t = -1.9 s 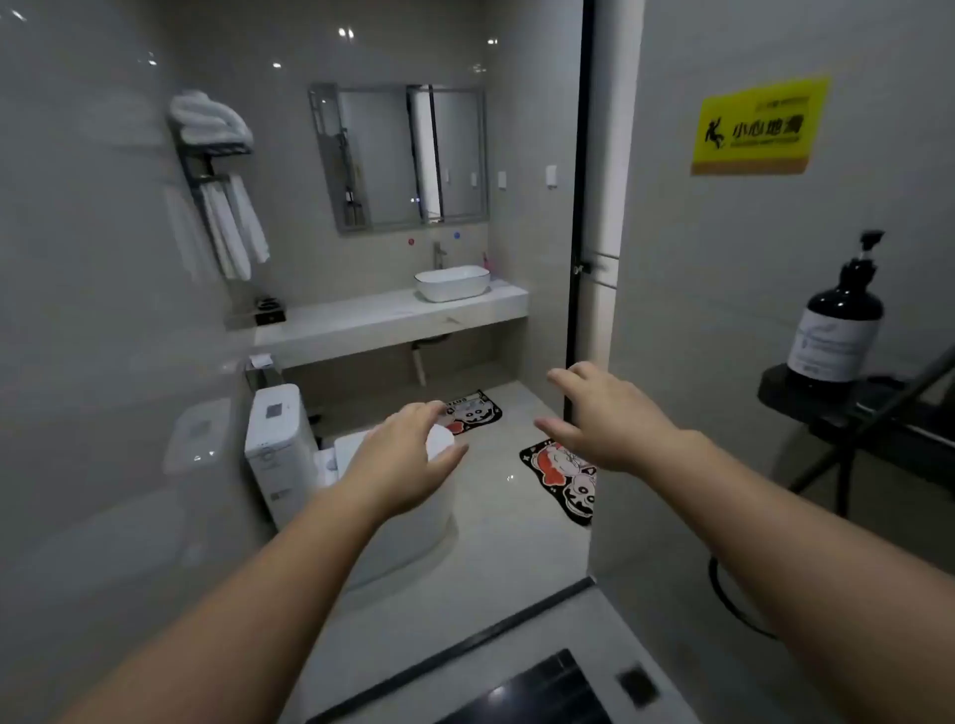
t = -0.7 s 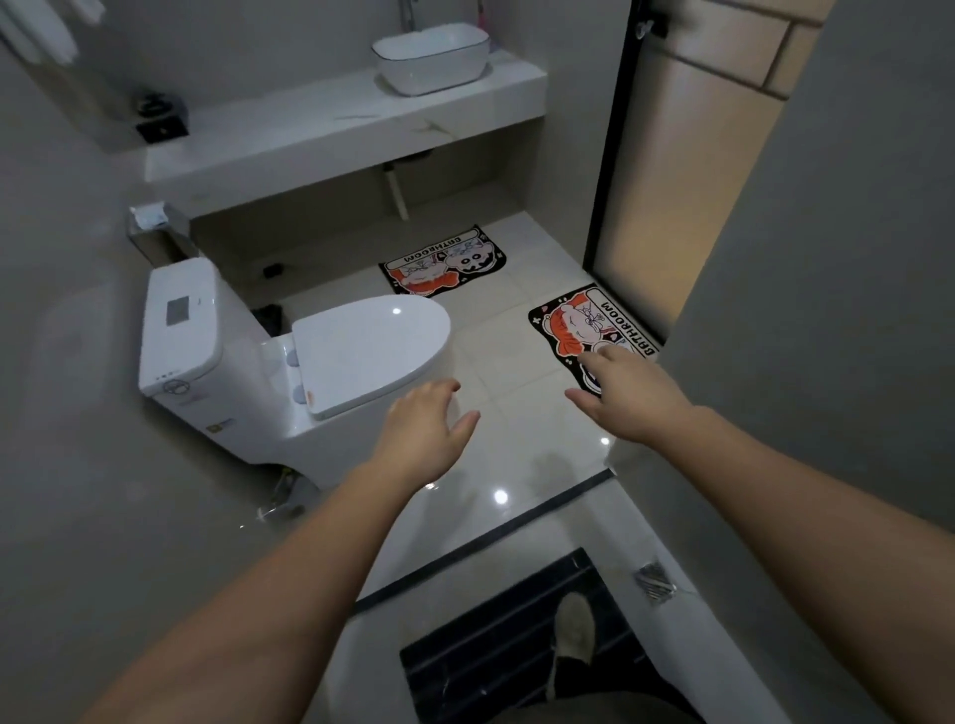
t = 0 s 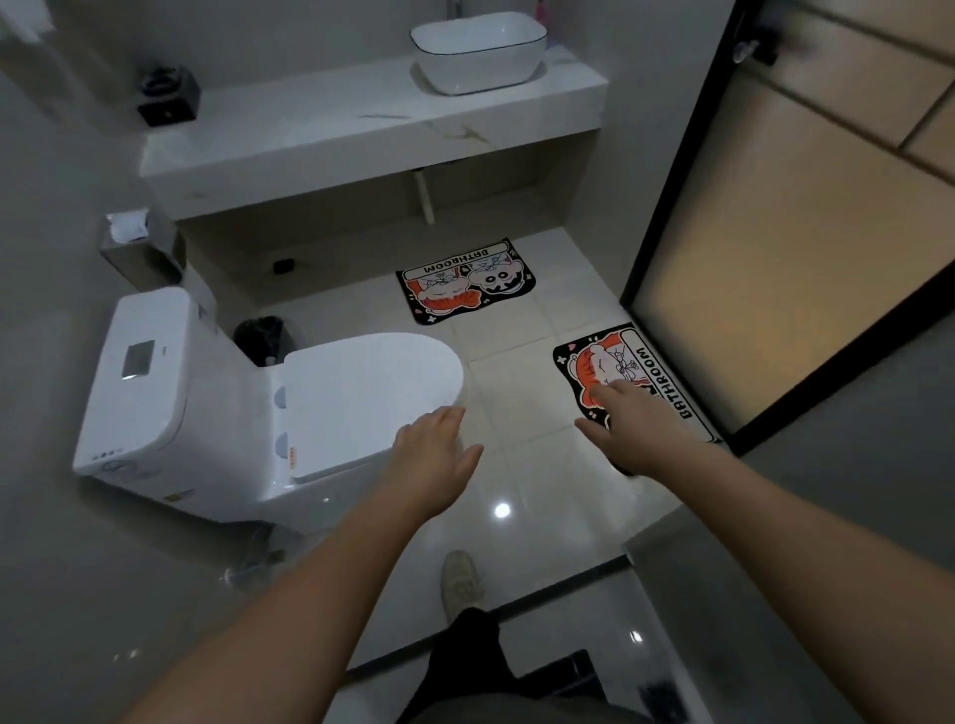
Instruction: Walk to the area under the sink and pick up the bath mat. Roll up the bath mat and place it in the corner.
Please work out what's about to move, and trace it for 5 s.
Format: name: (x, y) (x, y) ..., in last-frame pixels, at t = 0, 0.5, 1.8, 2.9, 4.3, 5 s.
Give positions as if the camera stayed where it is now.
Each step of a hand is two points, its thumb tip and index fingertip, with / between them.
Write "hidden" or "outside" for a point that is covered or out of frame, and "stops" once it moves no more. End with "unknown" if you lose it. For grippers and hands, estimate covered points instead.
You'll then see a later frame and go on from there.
cartoon bathroom mat: (467, 281) (467, 281) (467, 281) (467, 281) (467, 279) (476, 256)
left hand: (481, 442)/(461, 405) (440, 319)/(431, 298) (490, 177)/(475, 168) (466, 154)/(458, 152) (471, 254)/(475, 244) (477, 234)/(475, 222)
right hand: (579, 420)/(591, 388) (529, 309)/(548, 297) (548, 166)/(553, 157) (522, 148)/(525, 148) (510, 268)/(519, 269) (491, 224)/(483, 220)

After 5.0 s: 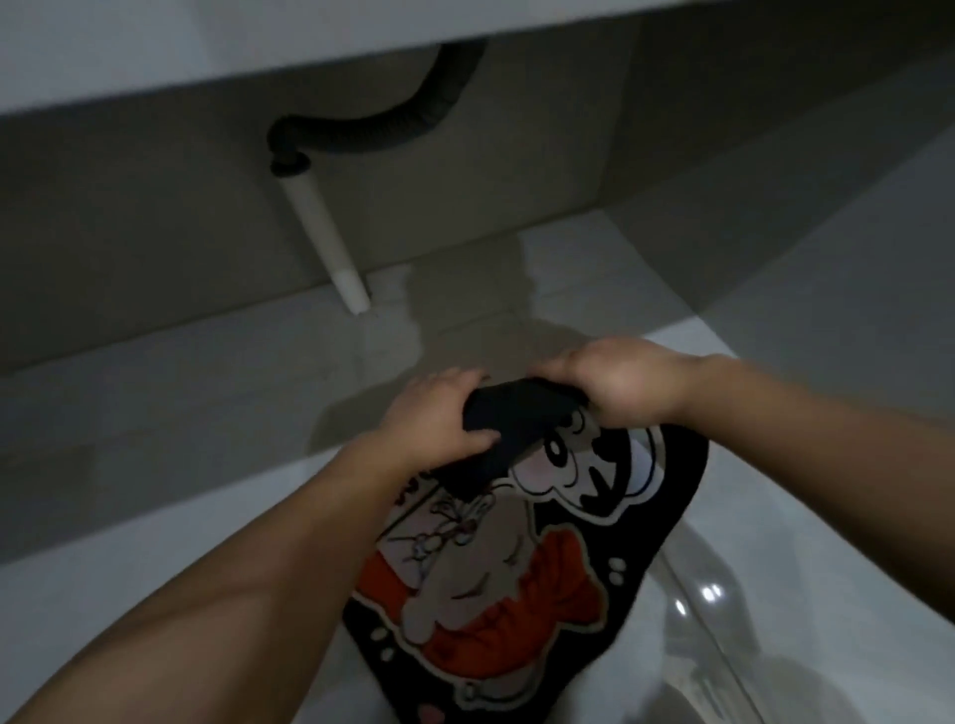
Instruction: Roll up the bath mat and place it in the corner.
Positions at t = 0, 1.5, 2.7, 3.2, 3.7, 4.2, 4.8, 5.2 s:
cartoon bathroom mat: (500, 522) (506, 498) (491, 482) (481, 465) (478, 464) (489, 449) (473, 438) (469, 428)
left hand: (502, 434)/(490, 371) (432, 395)/(451, 369) (440, 404)/(444, 375) (467, 417)/(444, 391) (444, 410)/(444, 391) (442, 444)/(440, 402) (469, 421)/(443, 388) (424, 423)/(428, 410)
right hand: (569, 414)/(529, 388) (524, 373)/(525, 357) (494, 396)/(494, 375) (504, 390)/(490, 369) (484, 436)/(475, 389) (509, 395)/(488, 383) (497, 424)/(484, 407) (471, 422)/(468, 386)

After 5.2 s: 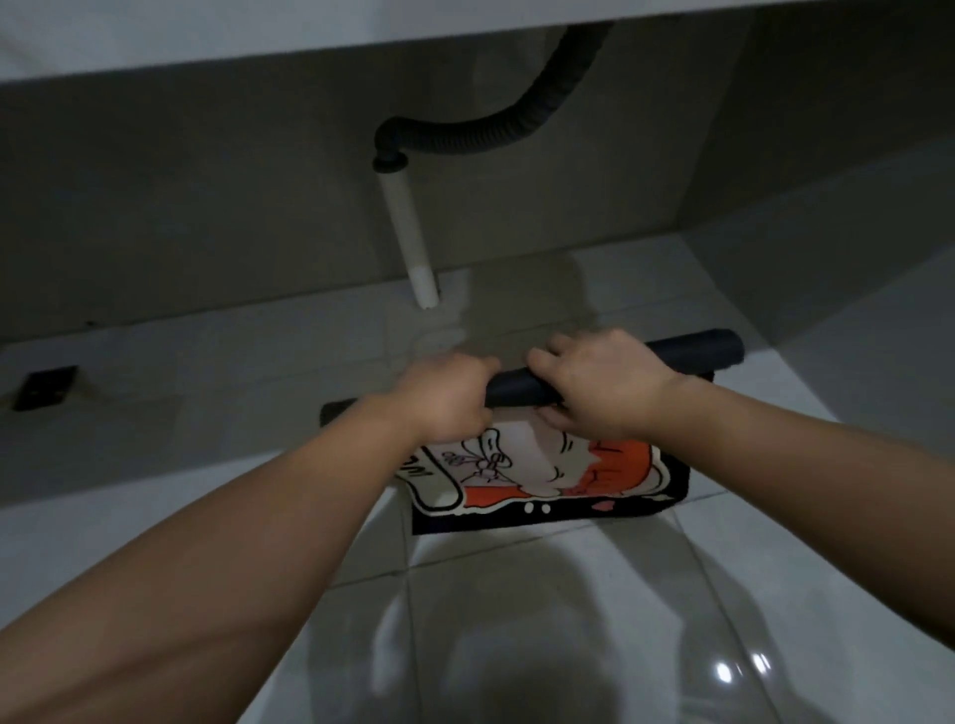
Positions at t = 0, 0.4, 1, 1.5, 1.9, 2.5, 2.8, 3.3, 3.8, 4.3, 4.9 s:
cartoon bathroom mat: (530, 418) (535, 411) (525, 407) (529, 401) (517, 416) (517, 390) (516, 392) (523, 372) (535, 388) (531, 383) (539, 371)
left hand: (491, 403)/(496, 390) (511, 408)/(505, 363) (515, 386)/(503, 357) (513, 426)/(505, 344) (501, 402)/(497, 374) (483, 412)/(481, 387) (491, 390)/(487, 363) (501, 415)/(490, 377) (502, 401)/(490, 363) (502, 405)/(488, 377) (518, 403)/(505, 332)
right hand: (538, 406)/(539, 371) (563, 396)/(550, 381) (544, 423)/(536, 354) (554, 383)/(549, 359) (530, 442)/(518, 337) (546, 393)/(536, 362) (542, 425)/(524, 344) (563, 382)/(559, 356) (557, 398)/(557, 373) (555, 398)/(550, 360) (566, 380)/(569, 349)

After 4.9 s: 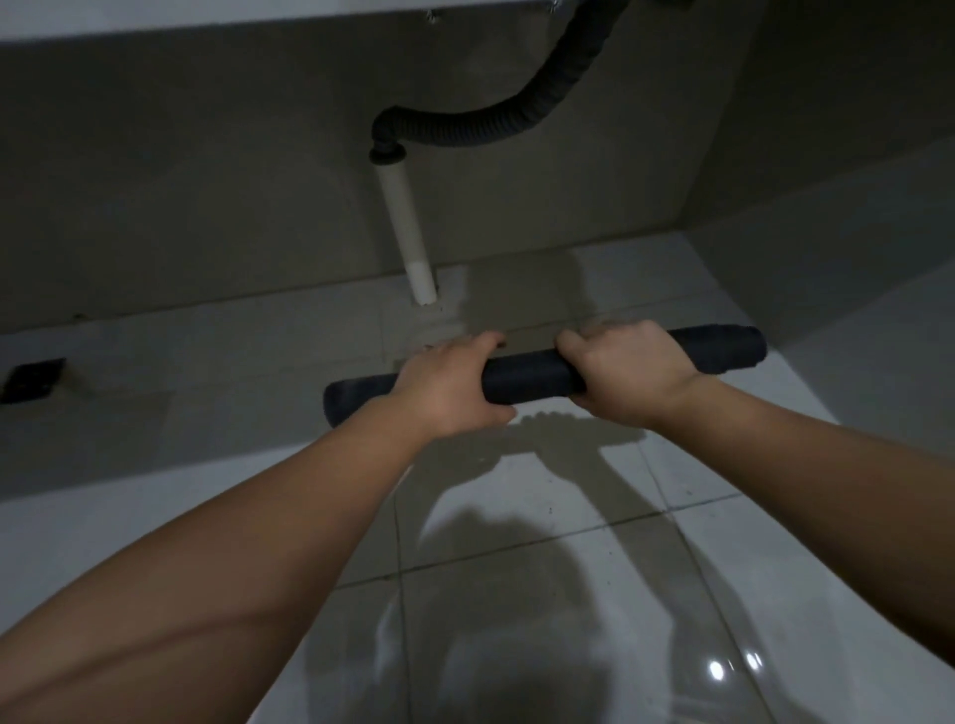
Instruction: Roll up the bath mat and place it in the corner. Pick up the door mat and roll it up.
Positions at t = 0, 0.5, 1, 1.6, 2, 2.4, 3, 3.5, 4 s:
cartoon bathroom mat: (540, 375) (564, 390) (898, 355) outside (877, 325) (864, 328) (918, 321) outside outside
left hand: (517, 407)/(504, 332) (526, 407)/(514, 366) (770, 375)/(741, 386) (868, 364)/(852, 382) (803, 351)/(787, 369) (797, 356)/(787, 365) (862, 443)/(854, 441) outside outside
right hand: (567, 383)/(571, 351) (629, 427)/(621, 395) (831, 417)/(848, 404) (861, 399)/(870, 392) (855, 431)/(847, 380) (841, 420)/(827, 426) (916, 537)/(920, 522) outside unknown

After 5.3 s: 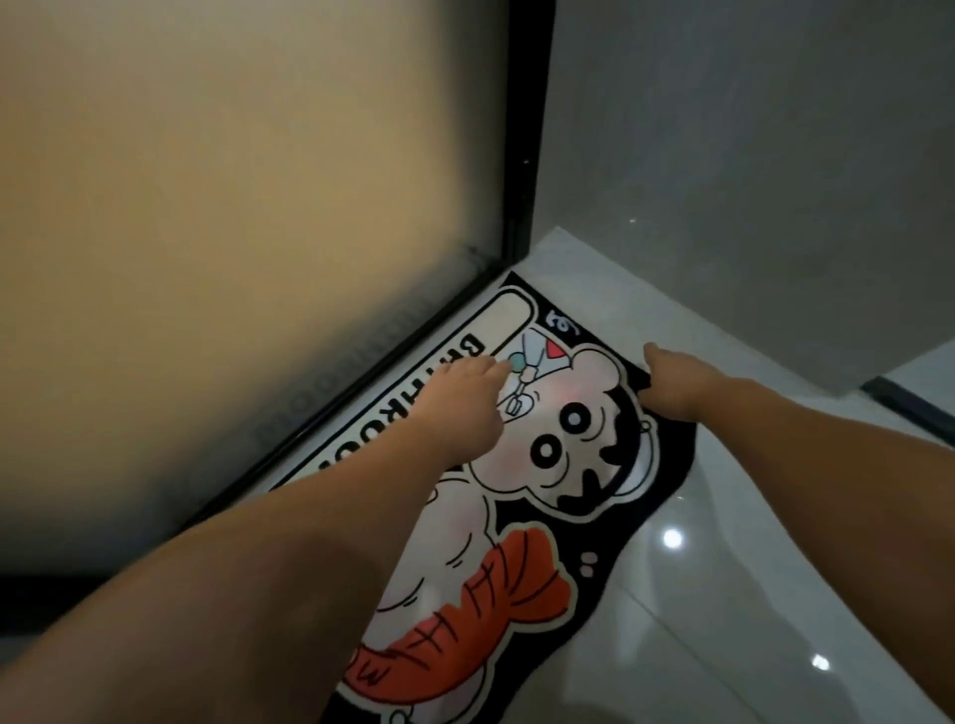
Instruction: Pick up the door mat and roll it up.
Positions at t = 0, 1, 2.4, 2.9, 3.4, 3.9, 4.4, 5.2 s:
cartoon bathroom mat: (485, 493) (514, 483) (579, 463) (585, 465) (571, 443) (568, 433) (546, 433) (536, 425)
left hand: (496, 406)/(509, 353) (533, 400)/(529, 310) (549, 330)/(524, 315) (544, 325)/(555, 285) (506, 317)/(516, 295) (535, 325)/(529, 303) (570, 343)/(550, 299) (550, 336)/(551, 310)
right hand: (637, 395)/(650, 367) (620, 348)/(580, 321) (721, 333)/(708, 305) (680, 344)/(719, 307) (683, 324)/(690, 294) (633, 318)/(634, 288) (601, 356)/(591, 278) (588, 394)/(583, 363)

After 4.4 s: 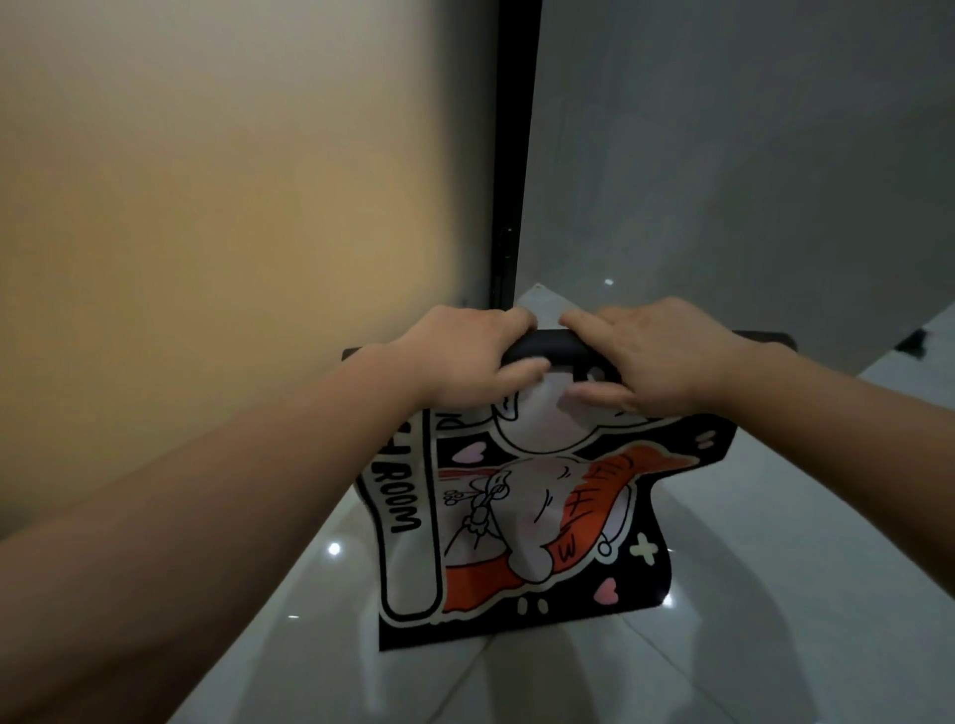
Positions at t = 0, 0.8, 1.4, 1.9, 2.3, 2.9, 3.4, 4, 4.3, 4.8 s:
cartoon bathroom mat: (530, 455) (520, 450) (522, 459) (543, 440) (527, 442) (522, 431) (533, 418) (533, 401) (525, 417) (539, 402)
left hand: (545, 366)/(528, 335) (529, 364)/(530, 343) (507, 395)/(517, 376) (508, 430)/(517, 402) (523, 402)/(522, 376) (499, 401)/(516, 380) (494, 417)/(507, 392) (524, 430)/(525, 380) (501, 407)/(516, 378) (527, 432)/(519, 396)
right hand: (569, 375)/(559, 317) (561, 408)/(557, 386) (541, 431)/(544, 395) (544, 388)/(541, 375) (575, 441)/(564, 419) (566, 440)/(545, 401) (561, 414)/(545, 376) (582, 384)/(575, 367) (561, 449)/(562, 401) (572, 403)/(566, 369)

